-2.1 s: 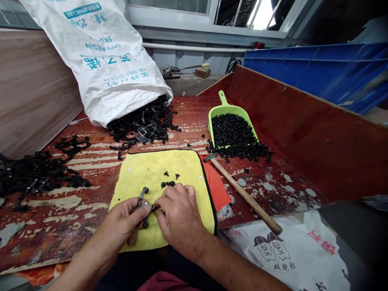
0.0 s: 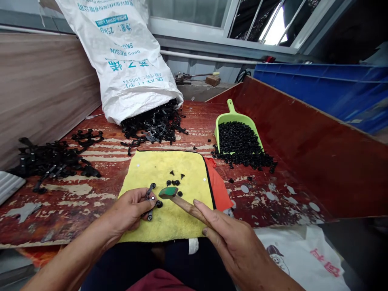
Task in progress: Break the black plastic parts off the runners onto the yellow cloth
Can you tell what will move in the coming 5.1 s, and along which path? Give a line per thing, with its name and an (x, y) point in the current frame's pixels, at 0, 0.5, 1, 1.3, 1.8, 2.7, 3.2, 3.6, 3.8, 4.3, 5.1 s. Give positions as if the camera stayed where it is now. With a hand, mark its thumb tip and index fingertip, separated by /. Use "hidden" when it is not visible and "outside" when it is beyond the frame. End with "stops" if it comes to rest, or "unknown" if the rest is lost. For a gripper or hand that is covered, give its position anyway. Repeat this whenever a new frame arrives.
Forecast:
small hammer with wooden handle: (203, 218) (200, 219) (200, 216) (200, 217) (196, 221) (239, 201) (239, 201) (239, 201) (239, 201) (239, 201) (236, 199)
black plastic cross-armed piece: (150, 200) (150, 201) (149, 202) (149, 202) (149, 202) (144, 194) (147, 193) stops
small black plastic pin: (159, 204) (159, 204) (158, 204) (158, 204) (158, 205) (161, 188) (160, 190) stops
small black plastic pin: (179, 194) (179, 194) (179, 194) (179, 194) (179, 194) (157, 203) (160, 205) stops
left hand: (162, 200)/(156, 202) (161, 198)/(156, 202) (161, 199)/(155, 202) (161, 199)/(155, 202) (161, 199)/(154, 203) (159, 201)/(149, 193) stops
right hand: (207, 228)/(193, 203) (205, 227)/(190, 202) (205, 226)/(192, 200) (204, 227)/(191, 201) (200, 228)/(187, 204) (162, 204)/(165, 205) (165, 206)/(162, 205) (164, 207)/(161, 206) (163, 207)/(161, 206) (162, 207)/(162, 208) (232, 207)/(223, 190)

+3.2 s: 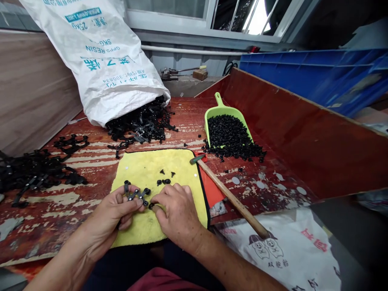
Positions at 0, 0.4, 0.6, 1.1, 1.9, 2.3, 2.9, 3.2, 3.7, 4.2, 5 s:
small hammer with wooden handle: (229, 195) (229, 195) (229, 195) (229, 195) (225, 192) (187, 218) (184, 216) (183, 215) (190, 216) (185, 223) (230, 184)
black plastic cross-armed piece: (135, 196) (137, 197) (137, 196) (138, 196) (138, 196) (137, 197) (138, 196) (138, 195) (139, 197) (139, 196) (120, 202)
small black plastic pin: (147, 192) (150, 193) (150, 193) (150, 193) (150, 193) (148, 193) (149, 193) (149, 193) (149, 193) (149, 194) (132, 192)
small black plastic pin: (151, 205) (150, 205) (149, 205) (149, 205) (150, 207) (149, 208) (149, 208) (149, 207) (149, 207) (149, 208) (127, 211)
left hand: (148, 199)/(139, 191) (151, 198)/(141, 193) (150, 198)/(140, 192) (149, 198)/(139, 192) (149, 198)/(140, 193) (149, 199)/(140, 193) (147, 197)/(141, 194) (148, 197)/(142, 194) (147, 198)/(141, 195) (148, 198)/(142, 196) (117, 205)/(105, 212)
right hand: (155, 207)/(152, 206) (155, 208)/(152, 206) (154, 207)/(152, 207) (153, 207)/(153, 208) (222, 200)/(213, 185) (196, 224)/(181, 204) (197, 220)/(182, 199) (197, 222)/(182, 200) (197, 223)/(182, 200) (194, 225)/(180, 202) (229, 184)/(224, 176)

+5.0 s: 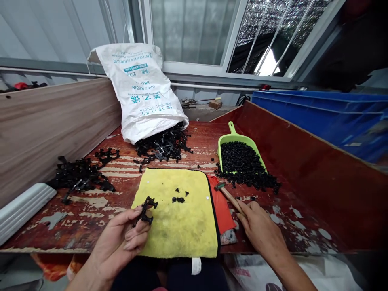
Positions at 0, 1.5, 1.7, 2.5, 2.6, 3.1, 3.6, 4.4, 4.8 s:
small hammer with wooden handle: (242, 212) (229, 212) (234, 208) (243, 218) stops
black plastic cross-armed piece: (146, 211) (146, 207) (107, 176) hidden hidden hidden hidden hidden hidden
black plastic cross-armed piece: (143, 162) (143, 162) (143, 162) (131, 161) (129, 161) (155, 210) (150, 221) (169, 219) (168, 211)
left hand: (143, 213)/(136, 218) (153, 208)/(149, 208) (110, 179)/(112, 177) unknown
right hand: (241, 211)/(236, 203) (224, 213)/(216, 198) (230, 206)/(225, 198) (230, 205)/(223, 192) (232, 205)/(224, 190) (187, 201)/(184, 205) (180, 221)/(173, 212) (180, 218)/(178, 216) (189, 206)/(190, 203)

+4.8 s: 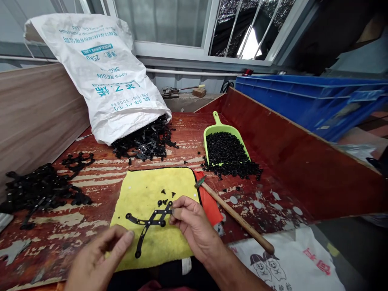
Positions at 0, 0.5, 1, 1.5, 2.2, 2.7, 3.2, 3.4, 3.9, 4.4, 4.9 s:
small hammer with wooden handle: (232, 212) (232, 212) (232, 212) (232, 212) (232, 212) (232, 212) (232, 212) (232, 212) (225, 215) (199, 241) (211, 236)
black plastic cross-armed piece: (150, 223) (146, 230) (140, 226) (150, 219) (152, 224) (161, 220) (164, 219) (163, 219) (153, 222) stops
left hand: (136, 233)/(131, 243) (151, 224)/(153, 220) (151, 224)/(144, 229) (153, 218)/(150, 223) (159, 224)/(152, 231) (168, 220)/(160, 229) (168, 223)/(158, 228) (168, 222)/(157, 226) (164, 224)/(158, 226) stops
right hand: (173, 215)/(175, 210) (164, 235)/(165, 234) (175, 227)/(170, 224) (166, 225)/(165, 225) (167, 226)/(166, 226) (167, 226)/(166, 225) (170, 224)/(169, 220) (214, 205)/(214, 201) (229, 231)/(219, 213) (219, 256)/(203, 230) (221, 254)/(207, 226)

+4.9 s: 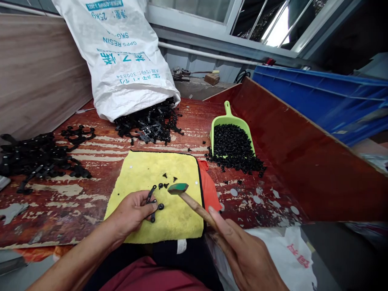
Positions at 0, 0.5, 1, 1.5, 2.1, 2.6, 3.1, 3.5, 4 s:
small hammer with wooden handle: (212, 222) (201, 229) (207, 217) (228, 203) stops
left hand: (163, 206)/(156, 207) (163, 205)/(157, 206) (165, 204)/(155, 206) (157, 199)/(152, 202) (160, 201)/(155, 207) (164, 201)/(155, 207) stops
right hand: (220, 240)/(209, 212) (217, 244)/(205, 216) (216, 230)/(206, 205) (200, 201)/(195, 199) (163, 208)/(161, 206) (163, 206)/(162, 207) stops

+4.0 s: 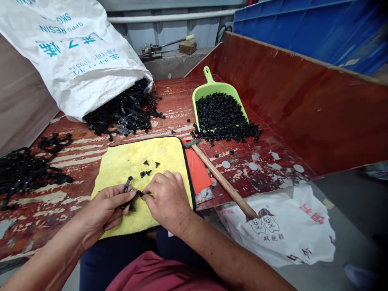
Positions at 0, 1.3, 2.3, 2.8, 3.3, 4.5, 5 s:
small hammer with wooden handle: (220, 178) (210, 203) (182, 204) (183, 201) (174, 210) (173, 209) (181, 203)
right hand: (144, 196)/(145, 197) (214, 208)/(198, 185) (191, 211)/(176, 190) (189, 212)/(175, 189) (189, 213)/(172, 192) (186, 214)/(171, 190) (191, 207)/(177, 185)

